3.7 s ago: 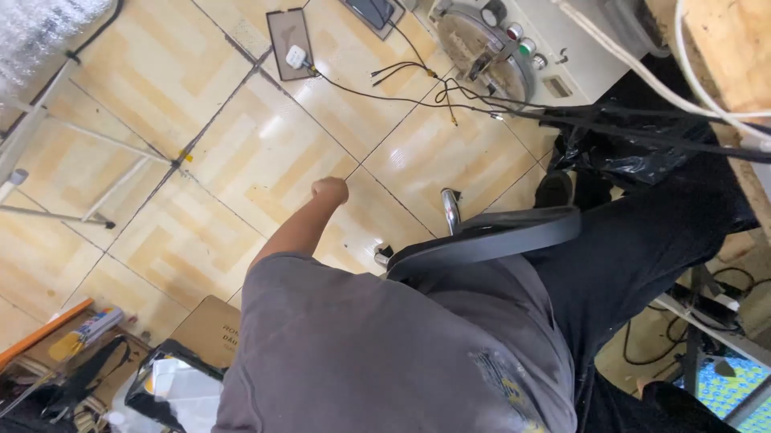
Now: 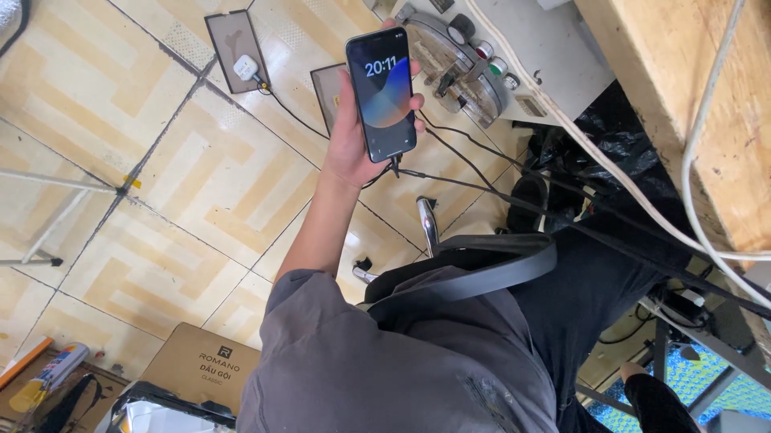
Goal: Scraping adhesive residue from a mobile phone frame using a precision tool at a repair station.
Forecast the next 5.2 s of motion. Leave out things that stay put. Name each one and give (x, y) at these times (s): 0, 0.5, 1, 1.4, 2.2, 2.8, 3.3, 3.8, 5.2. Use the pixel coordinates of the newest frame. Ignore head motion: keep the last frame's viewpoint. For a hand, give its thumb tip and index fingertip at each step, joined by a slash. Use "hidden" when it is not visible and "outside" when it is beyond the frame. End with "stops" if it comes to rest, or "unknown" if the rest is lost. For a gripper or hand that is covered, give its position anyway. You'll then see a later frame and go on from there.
black smartphone: (382, 95) (401, 140) outside outside outside outside outside outside outside
left hand: (343, 73)/(391, 37) (353, 103)/(406, 37) outside outside outside outside outside outside outside

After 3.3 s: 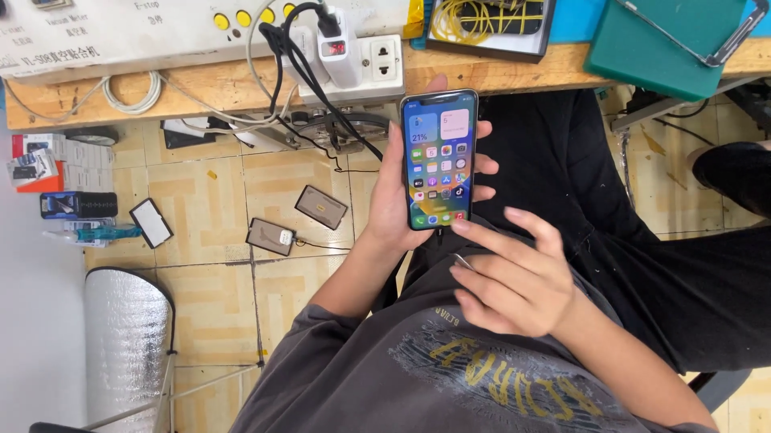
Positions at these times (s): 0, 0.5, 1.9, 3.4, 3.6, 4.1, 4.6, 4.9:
black smartphone: (438, 160) (438, 161) (445, 164) stops
small metal razor blade: (464, 262) (461, 261) (458, 257) (460, 231) (452, 227) (450, 247) (460, 227) (451, 237)
left hand: (393, 126)/(448, 88) (392, 130)/(445, 87) (399, 132)/(452, 89) (403, 135)/(459, 95) stops
right hand: (460, 285)/(456, 273) (457, 296)/(450, 271) (453, 287)/(451, 270) (451, 272)/(454, 250) (441, 262)/(452, 249) (443, 288)/(448, 264) (451, 269)/(455, 246) (437, 270)/(449, 252)

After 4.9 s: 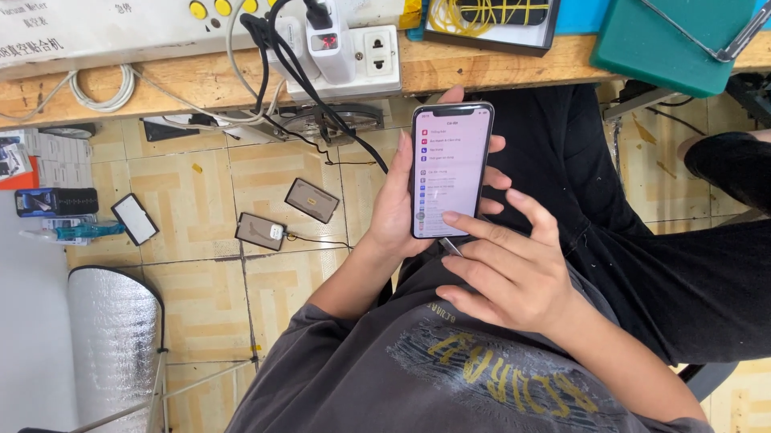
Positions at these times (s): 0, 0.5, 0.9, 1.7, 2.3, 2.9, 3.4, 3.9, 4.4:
black smartphone: (449, 171) (451, 175) (457, 176) (468, 185) (453, 181) (447, 180) (428, 186) (273, 224) (295, 201)
small metal razor blade: (452, 248) (454, 247) (460, 231) (491, 219) (573, 230) (552, 230) (553, 231) hidden hidden
left hand: (403, 138)/(459, 95) (403, 139)/(460, 96) (410, 142)/(470, 100) (425, 146)/(483, 113) (407, 147)/(464, 103) (400, 146)/(457, 102) (375, 157)/(436, 112) (274, 212)/(284, 197) (290, 195)/(286, 198)
right hand: (438, 283)/(451, 264) (444, 292)/(451, 264) (449, 277)/(456, 251) (491, 266)/(479, 242) (595, 282)/(552, 251) (573, 274)/(535, 251) (577, 271)/(537, 251) (697, 283)/(702, 275) (749, 140)/(744, 129)

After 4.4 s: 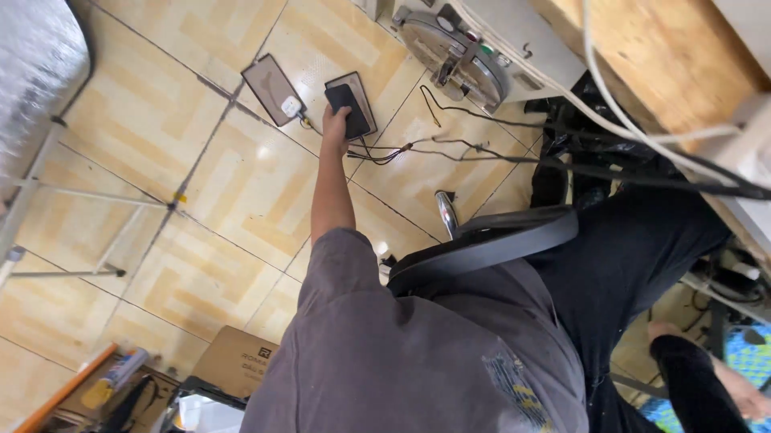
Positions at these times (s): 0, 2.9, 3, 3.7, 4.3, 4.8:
right hand: (728, 377)/(732, 368) outside outside outside outside outside

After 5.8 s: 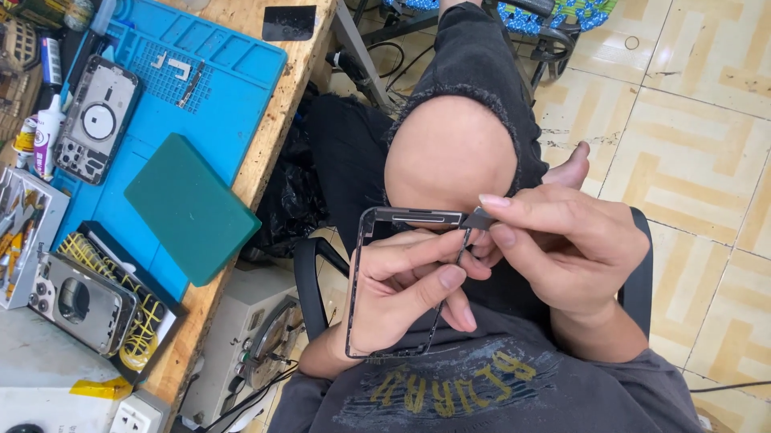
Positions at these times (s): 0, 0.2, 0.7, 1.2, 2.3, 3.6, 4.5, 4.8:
thin black phone bezel frame: (405, 284) (407, 281) (408, 279) (408, 277) (410, 275) (401, 274) (399, 271) (397, 269)
left hand: (453, 277)/(467, 232) (455, 276)/(463, 235) (455, 273)/(462, 235) (454, 273)/(464, 235) (455, 270)/(462, 235) (446, 267)/(452, 231) stops
right hand: (499, 212)/(496, 200) (499, 214)/(498, 202) (498, 212)/(496, 201) (494, 212)/(491, 204) (492, 217)/(490, 204) (482, 214)/(484, 200) stops

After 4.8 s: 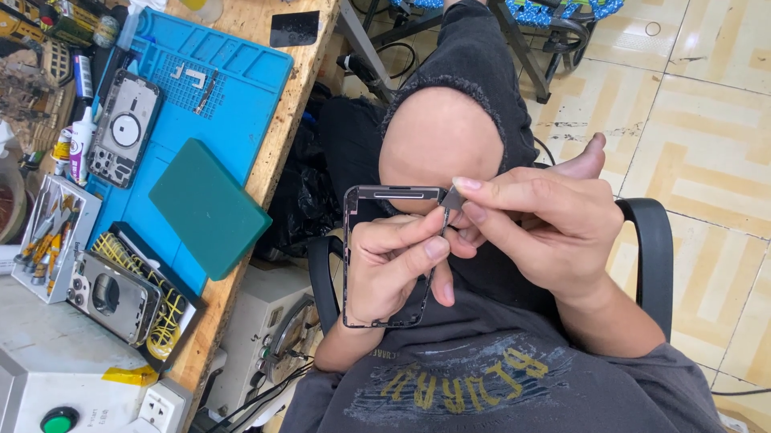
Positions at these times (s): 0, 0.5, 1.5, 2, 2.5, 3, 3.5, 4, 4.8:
thin black phone bezel frame: (392, 256) (388, 254) (42, 215) outside (146, 414) (142, 383) (83, 364) outside outside
small metal razor blade: (454, 198) (477, 183) outside outside (4, 254) (3, 267) outside outside outside
left hand: (439, 249)/(440, 216) (428, 245)/(433, 208) (34, 168)/(17, 137) outside (138, 371)/(149, 338) (114, 342)/(116, 321) (64, 311)/(70, 288) outside outside
right hand: (466, 200)/(468, 182) (490, 173)/(490, 152) outside outside outside/(26, 246) outside/(26, 260) outside outside outside

